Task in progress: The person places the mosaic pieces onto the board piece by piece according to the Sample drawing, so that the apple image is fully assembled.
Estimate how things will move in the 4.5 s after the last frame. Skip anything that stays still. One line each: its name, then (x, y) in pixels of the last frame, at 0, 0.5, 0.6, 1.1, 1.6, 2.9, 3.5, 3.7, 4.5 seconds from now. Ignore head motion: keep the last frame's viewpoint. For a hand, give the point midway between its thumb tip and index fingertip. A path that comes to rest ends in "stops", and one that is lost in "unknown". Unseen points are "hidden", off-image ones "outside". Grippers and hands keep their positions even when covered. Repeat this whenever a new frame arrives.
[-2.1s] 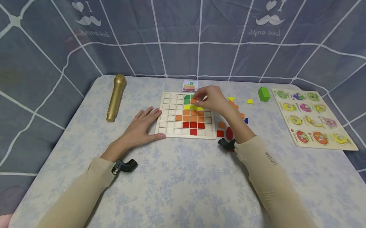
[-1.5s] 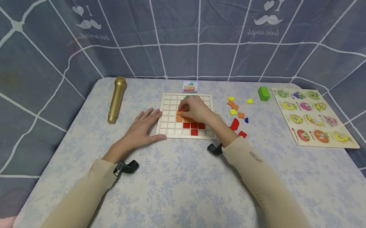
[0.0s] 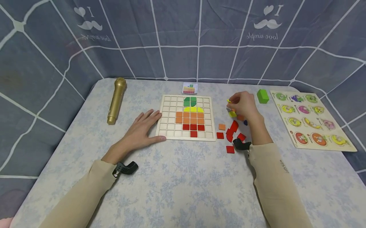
orange square tile: (230, 106) (229, 105) (229, 105) (203, 107) (176, 113) (172, 115) stops
yellow square tile: (233, 114) (233, 114) (233, 114) (233, 114) (233, 114) (233, 114) (233, 114) (232, 115) (214, 107)
right hand: (227, 103) (228, 106) (227, 105) (202, 107) (173, 114) (181, 117) (221, 106) (227, 113) (211, 108)

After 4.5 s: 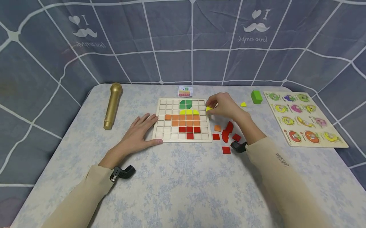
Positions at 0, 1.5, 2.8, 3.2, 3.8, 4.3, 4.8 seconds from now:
yellow square tile: (209, 109) (168, 113) stops
yellow square tile: (224, 102) (224, 102) (224, 102) (224, 103) (213, 100) (187, 105) (175, 112)
right hand: (206, 110) (166, 111) (222, 101) (223, 104) (211, 99) (186, 104) (173, 110)

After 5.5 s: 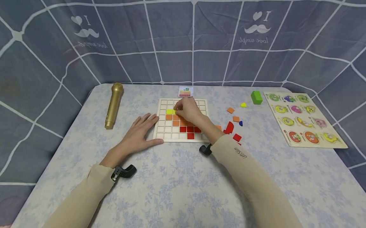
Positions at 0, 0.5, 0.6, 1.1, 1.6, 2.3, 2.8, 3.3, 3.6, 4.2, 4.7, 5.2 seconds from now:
yellow quarter-circle tile: (243, 104) (243, 104) (243, 104) (243, 104) (242, 104) (237, 102) (217, 98) (179, 103) (166, 108) (162, 112) stops
right hand: (173, 110) (193, 102) (200, 100) (232, 96) (244, 103) (237, 102) (216, 96) (179, 101) (165, 105) (161, 109) (164, 107) (189, 105)

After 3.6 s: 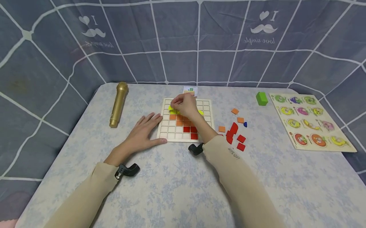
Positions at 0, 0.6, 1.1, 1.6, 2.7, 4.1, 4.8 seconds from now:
orange square tile: (235, 111) (235, 111) (235, 111) (235, 111) (235, 110) (171, 114) (165, 117)
right hand: (170, 105) (165, 108) (168, 107) (193, 105) (232, 109) (167, 115) (162, 118)

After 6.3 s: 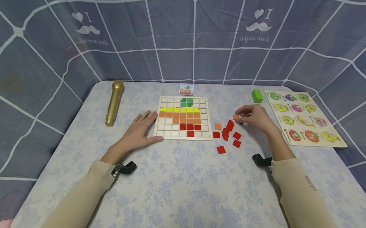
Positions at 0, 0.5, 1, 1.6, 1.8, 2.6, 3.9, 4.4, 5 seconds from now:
orange square tile: (236, 117) (233, 115) (207, 114) (175, 118) (171, 120) stops
right hand: (234, 116) (231, 116) (205, 114) (172, 119) (167, 121) (171, 117) (237, 118) (239, 120) (234, 119)

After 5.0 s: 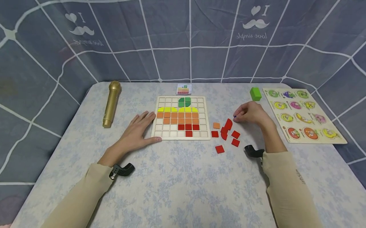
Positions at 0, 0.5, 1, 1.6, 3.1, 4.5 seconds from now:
small dark blue tile: (235, 118) (213, 108) (185, 103) (174, 105) (173, 105) hidden
orange square tile: (216, 125) (216, 125) (216, 125) hidden (215, 125) (165, 120)
right hand: (232, 118) (213, 107) (182, 101) (170, 102) (212, 125) (166, 120)

